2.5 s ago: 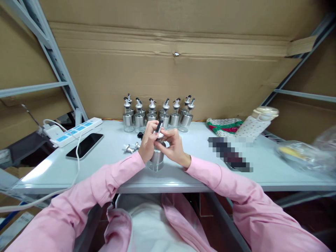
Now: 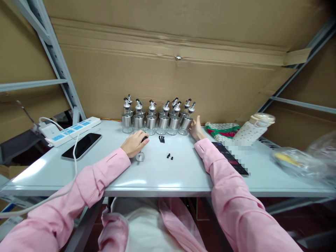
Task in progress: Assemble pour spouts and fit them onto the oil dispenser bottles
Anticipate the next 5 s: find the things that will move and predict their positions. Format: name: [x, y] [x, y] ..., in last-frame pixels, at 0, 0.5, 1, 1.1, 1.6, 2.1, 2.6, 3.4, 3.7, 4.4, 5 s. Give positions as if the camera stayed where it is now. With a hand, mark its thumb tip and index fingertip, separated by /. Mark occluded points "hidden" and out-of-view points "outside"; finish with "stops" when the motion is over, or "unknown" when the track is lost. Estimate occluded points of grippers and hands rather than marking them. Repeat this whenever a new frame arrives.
silver pour spout body: hidden hidden hidden hidden hidden [146, 142] [155, 142] [157, 146] stops
left hand: [148, 139]/[149, 138] [147, 139]/[148, 141] [142, 134]/[141, 139] [144, 141]/[140, 144] [149, 142]/[144, 146] [149, 141]/[146, 143] [156, 153]/[157, 144] [157, 155]/[160, 150] stops
right hand: [199, 116]/[187, 117] [192, 116]/[181, 118] [194, 117]/[193, 116] [195, 118]/[197, 117] [182, 120]/[183, 113] [151, 145]/[154, 142] [155, 140]/[156, 141] [170, 157]/[168, 154] [168, 158]/[166, 156] [167, 154]/[166, 153] [164, 149]/[169, 149]

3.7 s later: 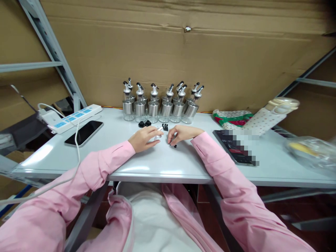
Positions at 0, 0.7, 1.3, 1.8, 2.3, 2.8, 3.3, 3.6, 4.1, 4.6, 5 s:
small black spout tip: [170, 143] [171, 141] [172, 140] [166, 127] [163, 129] [163, 130] [163, 132] [163, 132] [164, 130] stops
left hand: [159, 141]/[162, 136] [160, 142]/[162, 136] [160, 142]/[163, 136] [160, 143]/[162, 136] [160, 144]/[163, 137] [160, 145]/[163, 138] [161, 146]/[163, 140] [161, 147]/[163, 141] [160, 146]/[163, 139] [160, 147]/[163, 140] [158, 141]/[159, 126]
right hand: [171, 146]/[169, 144] [170, 142]/[169, 141] [166, 137]/[172, 137] [167, 126]/[170, 127] [163, 129]/[164, 131] [163, 131]/[167, 131] [164, 136]/[166, 131] [163, 135]/[166, 132] [166, 131]/[157, 126] [166, 132]/[166, 125] [167, 129]/[167, 122]

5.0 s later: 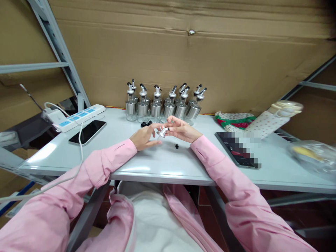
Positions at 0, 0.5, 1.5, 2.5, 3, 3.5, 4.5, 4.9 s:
silver pour spout body: [162, 133] [164, 127] [159, 136] [162, 124] [162, 126] [162, 128] [162, 130] [161, 132]
black ribbed spout stopper: [144, 125] [144, 124] [141, 125] [157, 127] [157, 129] [158, 131] [158, 133] [159, 139]
left hand: [161, 142]/[162, 126] [141, 125]/[146, 120] [141, 127]/[144, 123] [156, 132]/[157, 121] [157, 134]/[158, 124] [158, 135]/[159, 126] [160, 140]/[160, 127] [162, 145]/[164, 135]
right hand: [170, 130]/[170, 123] [171, 129]/[170, 119] [164, 133]/[162, 128] [168, 126]/[167, 120] [167, 126]/[167, 121] [166, 128]/[165, 124] stops

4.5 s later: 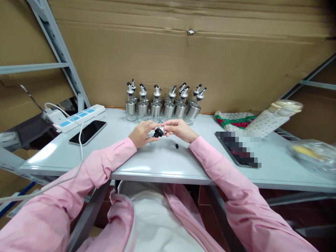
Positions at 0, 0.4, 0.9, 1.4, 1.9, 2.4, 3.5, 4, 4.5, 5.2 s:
black ribbed spout stopper: [158, 133] [159, 139] [158, 140] [158, 141] [158, 141] [158, 141] [158, 141] [158, 140] [158, 132] [158, 132]
left hand: [160, 140]/[160, 126] [162, 144]/[164, 135] [162, 147]/[164, 137] [162, 146]/[163, 138] [161, 147]/[163, 139] [162, 146]/[163, 140] [161, 146]/[162, 140] [162, 146]/[163, 138] [160, 138]/[160, 130] [159, 137]/[159, 129]
right hand: [164, 129]/[162, 127] [164, 126]/[163, 124] [163, 130]/[160, 129] [163, 129]/[160, 129] [162, 130]/[160, 130] [162, 130]/[159, 130] [162, 129]/[159, 130] [161, 132]/[158, 130] [162, 127]/[158, 122] [161, 135]/[157, 127]

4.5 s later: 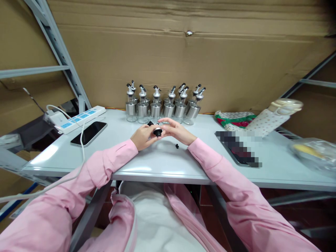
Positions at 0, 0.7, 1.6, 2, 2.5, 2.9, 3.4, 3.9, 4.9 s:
silver pour spout body: [159, 128] [158, 128] [156, 128] [156, 128] [156, 130] [156, 137] [156, 137] [158, 126] [156, 135]
black ribbed spout stopper: [158, 132] [158, 132] [156, 132] [156, 132] [156, 134] [156, 134] [156, 134] [158, 129] [152, 139]
left hand: [160, 138]/[160, 130] [159, 137]/[159, 129] [155, 137]/[158, 131] [154, 138]/[156, 131] [154, 139]/[156, 133] [154, 139]/[156, 135] [153, 139]/[156, 133] [154, 133]/[157, 125] [156, 139]/[161, 135]
right hand: [162, 128]/[158, 122] [161, 135]/[157, 127] [159, 138]/[155, 130] [159, 138]/[156, 130] [160, 138]/[159, 133] [159, 139]/[160, 134] [159, 137]/[161, 134] [158, 133]/[161, 128] [173, 127]/[169, 126]

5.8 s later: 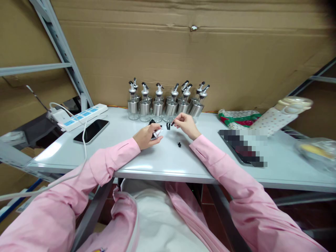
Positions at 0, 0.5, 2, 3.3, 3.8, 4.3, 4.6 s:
black spout lever cap: [173, 123] [163, 130] [163, 134] stops
left hand: [161, 137]/[160, 130] [163, 142]/[164, 127] [165, 143]/[165, 129] [164, 141]/[163, 131] stops
right hand: [173, 121]/[176, 122] [165, 129]/[165, 128] [164, 133]/[165, 132] [165, 133]/[166, 132] [164, 135]/[165, 131] stops

